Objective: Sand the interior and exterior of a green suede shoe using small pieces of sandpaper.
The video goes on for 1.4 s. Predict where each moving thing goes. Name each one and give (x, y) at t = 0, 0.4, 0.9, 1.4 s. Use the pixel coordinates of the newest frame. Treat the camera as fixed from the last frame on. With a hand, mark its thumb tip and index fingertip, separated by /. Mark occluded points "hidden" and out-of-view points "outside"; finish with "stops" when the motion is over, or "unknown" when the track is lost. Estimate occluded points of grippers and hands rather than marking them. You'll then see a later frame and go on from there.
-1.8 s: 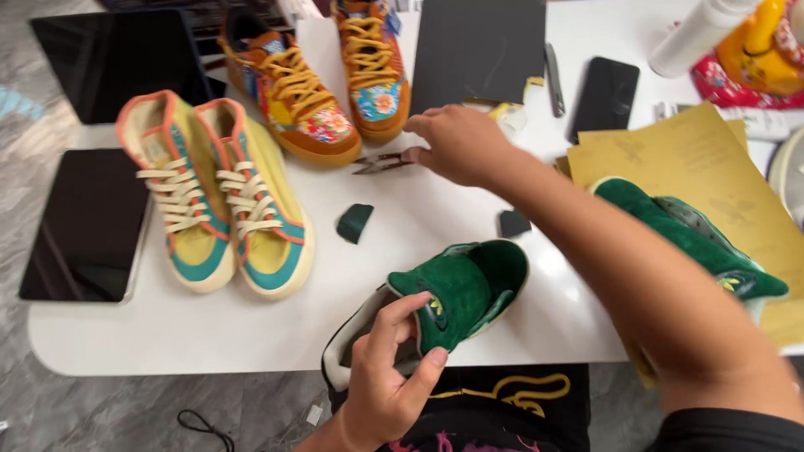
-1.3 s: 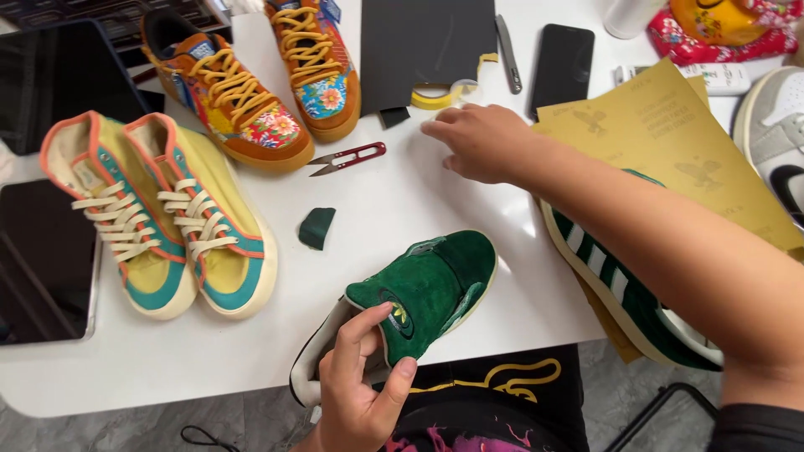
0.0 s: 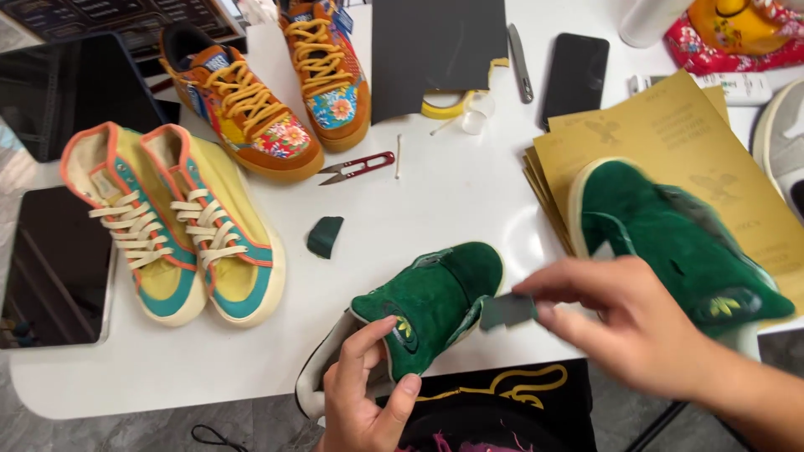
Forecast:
small dark piece of sandpaper: (506, 310) (522, 262) (527, 146) (527, 338)
left hand: (409, 376)/(389, 318) (409, 372)/(389, 316) (401, 379)/(380, 324) (403, 366)/(369, 319)
right hand: (546, 311)/(524, 295) (550, 271)/(526, 234) (553, 151)/(533, 133) (543, 348)/(542, 309)

